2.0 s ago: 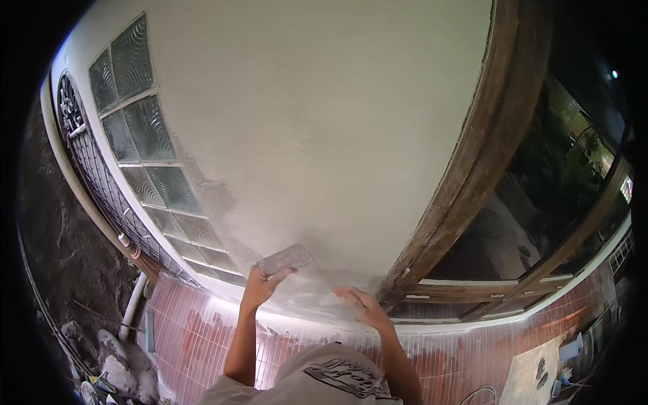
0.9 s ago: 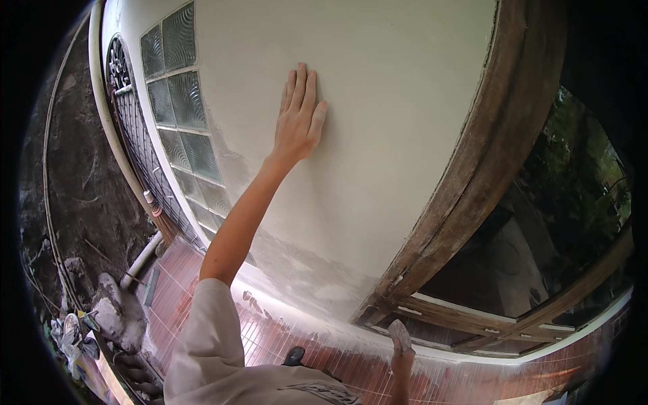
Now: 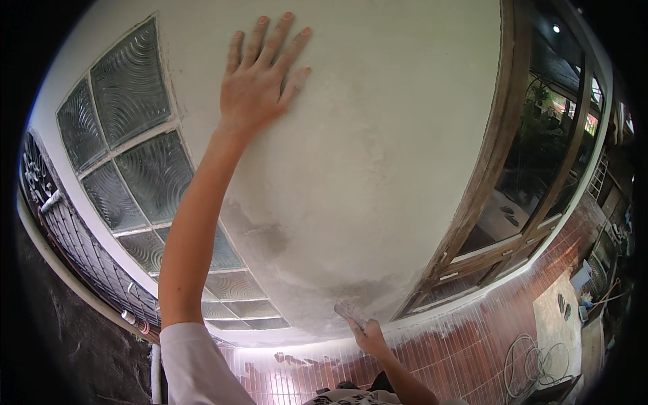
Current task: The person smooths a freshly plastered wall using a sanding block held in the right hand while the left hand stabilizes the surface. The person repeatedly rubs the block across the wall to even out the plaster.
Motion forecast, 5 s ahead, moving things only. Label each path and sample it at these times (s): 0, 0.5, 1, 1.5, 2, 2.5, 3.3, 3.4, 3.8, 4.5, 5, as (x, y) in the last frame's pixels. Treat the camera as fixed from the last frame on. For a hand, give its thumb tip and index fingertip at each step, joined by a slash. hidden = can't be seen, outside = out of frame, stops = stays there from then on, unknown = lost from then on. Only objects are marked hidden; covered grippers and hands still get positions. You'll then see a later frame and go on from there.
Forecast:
dusty blue-grey sanding block: (351, 313) (346, 321) (349, 322) (360, 269) (378, 209) (359, 186) (361, 173) (372, 161) (341, 96) (352, 194) (366, 229)
left hand: (305, 67)/(310, 33) (311, 68)/(291, 21) (267, 86)/(265, 52) (275, 94)/(273, 56) (273, 97)/(269, 55) (272, 94)/(268, 53) (274, 150)/(282, 116) (275, 152)/(285, 118) (286, 168)/(303, 139) (261, 144)/(259, 110) (260, 147)/(257, 113)
right hand: (350, 320)/(352, 324) (344, 327)/(346, 325) (347, 327)/(350, 325) (354, 274)/(356, 267) (364, 217)/(371, 204) (345, 194)/(354, 171) (337, 188)/(356, 159) (345, 171)/(368, 142) (313, 117)/(330, 80) (338, 207)/(342, 180) (342, 239)/(363, 217)

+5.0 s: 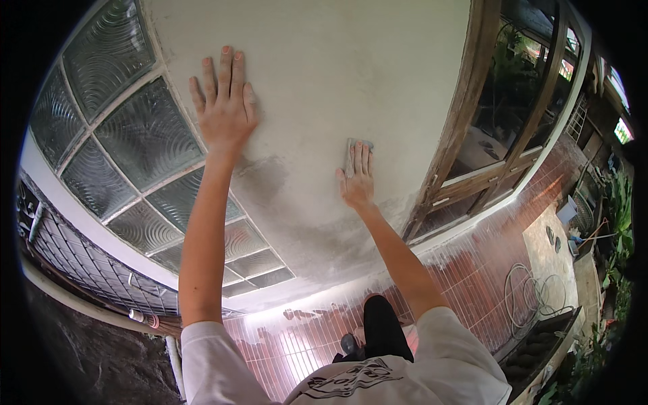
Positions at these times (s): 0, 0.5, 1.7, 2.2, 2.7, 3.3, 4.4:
dusty blue-grey sanding block: (357, 156) (352, 140) (407, 162) (454, 169) (410, 184) (386, 175) (369, 67)
left hand: (246, 84)/(241, 51) (245, 90)/(240, 57) (286, 139)/(291, 111) (379, 85)/(379, 55) (359, 100)/(359, 77) (321, 159)/(321, 138) (321, 173)/(321, 152)
right hand: (334, 170)/(353, 144) (324, 147)/(356, 131) (392, 170)/(406, 150) (444, 180)/(452, 163) (393, 201)/(403, 187) (374, 183)/(381, 167) (348, 79)/(353, 51)

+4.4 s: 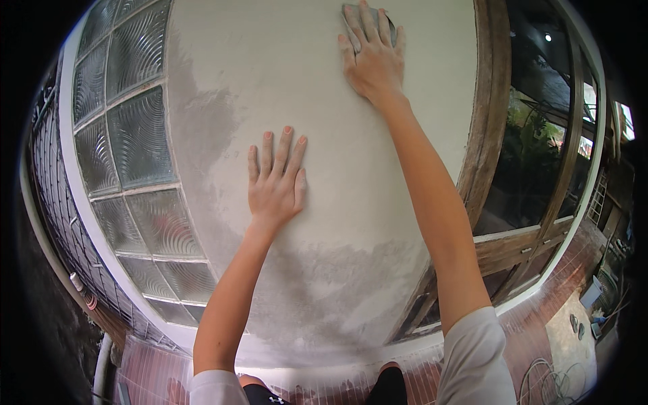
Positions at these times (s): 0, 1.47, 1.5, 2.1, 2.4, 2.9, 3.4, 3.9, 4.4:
dusty blue-grey sanding block: (367, 26) (407, 196) (401, 197) (388, 205) (403, 203) (405, 203) (410, 204) stops
left hand: (297, 171)/(301, 136) (283, 188)/(288, 156) unknown
right hand: (343, 39)/(349, 7) (379, 210)/(386, 184) (378, 211)/(384, 185) (380, 215)/(382, 190) (387, 213)/(393, 189) (390, 215)/(395, 191) (394, 215)/(398, 192) stops

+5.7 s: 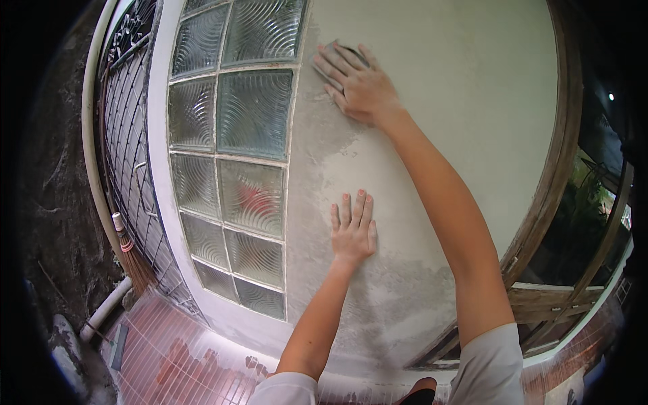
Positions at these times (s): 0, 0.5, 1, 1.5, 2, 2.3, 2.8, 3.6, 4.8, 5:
dusty blue-grey sanding block: (338, 67) (319, 56) (354, 125) (320, 213) (319, 216) (337, 287) (351, 333) (310, 250) (311, 278) (318, 281)
right hand: (327, 85)/(316, 57) (303, 77)/(298, 47) (343, 151)/(329, 122) (327, 226)/(302, 211) (322, 234)/(301, 214) (337, 302)/(326, 284) (354, 325)/(348, 328) (498, 168)/(505, 142) (498, 177)/(503, 151) (498, 178)/(503, 152)

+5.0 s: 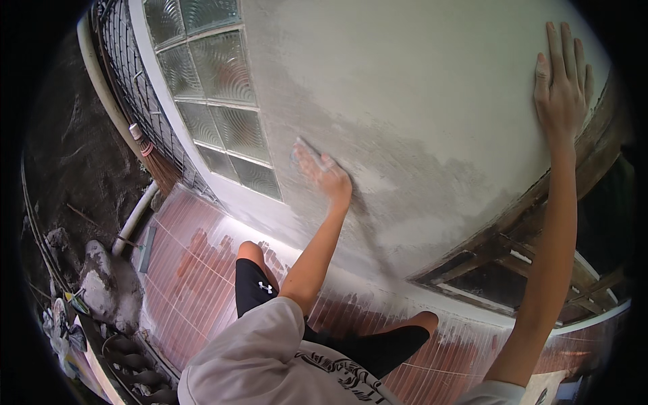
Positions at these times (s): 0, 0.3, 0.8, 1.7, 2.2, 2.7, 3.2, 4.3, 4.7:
dusty blue-grey sanding block: (308, 157) (377, 174) (363, 125) (449, 179) (515, 185) (505, 202) (475, 171) (417, 202) (427, 188)
left hand: (330, 154)/(304, 143) (384, 184)/(384, 162) (380, 150)/(375, 121) (443, 194)/(461, 176) (502, 208)/(525, 193) (485, 218)/(512, 209) (452, 198)/(486, 185) (416, 209)/(422, 195) (408, 188)/(410, 174)
right hand: (542, 56)/(546, 21) (552, 61)/(556, 27) stops

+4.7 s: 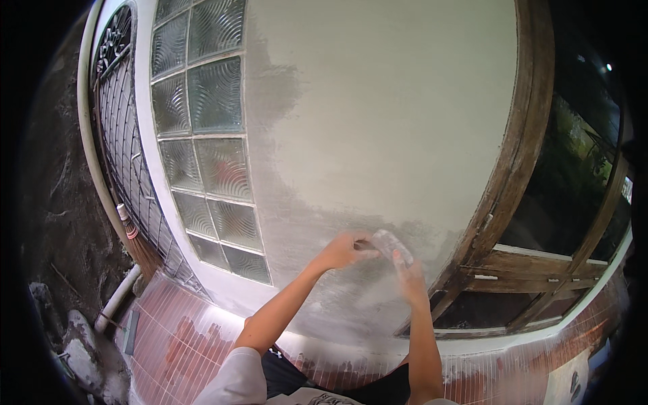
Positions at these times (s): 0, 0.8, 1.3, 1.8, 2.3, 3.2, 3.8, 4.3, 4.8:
dusty blue-grey sanding block: (392, 248) (463, 208) (387, 187) (395, 201) (371, 192) (410, 203) (401, 198) (403, 203) (369, 187)
left hand: (377, 251)/(377, 241) (378, 192)/(397, 175) (331, 202)/(339, 180) (324, 221)/(320, 197) (331, 225)/(330, 202) (350, 143)/(365, 124) (341, 144)/(356, 124) (317, 134)/(332, 114) (302, 136)/(317, 114)
right hand: (397, 250)/(394, 254) (442, 210)/(462, 190) (366, 204)/(373, 178) (380, 217)/(379, 192) (364, 213)/(356, 188) (401, 224)/(395, 198) (393, 217)/(382, 191) (397, 222)/(381, 196) (370, 209)/(353, 186)

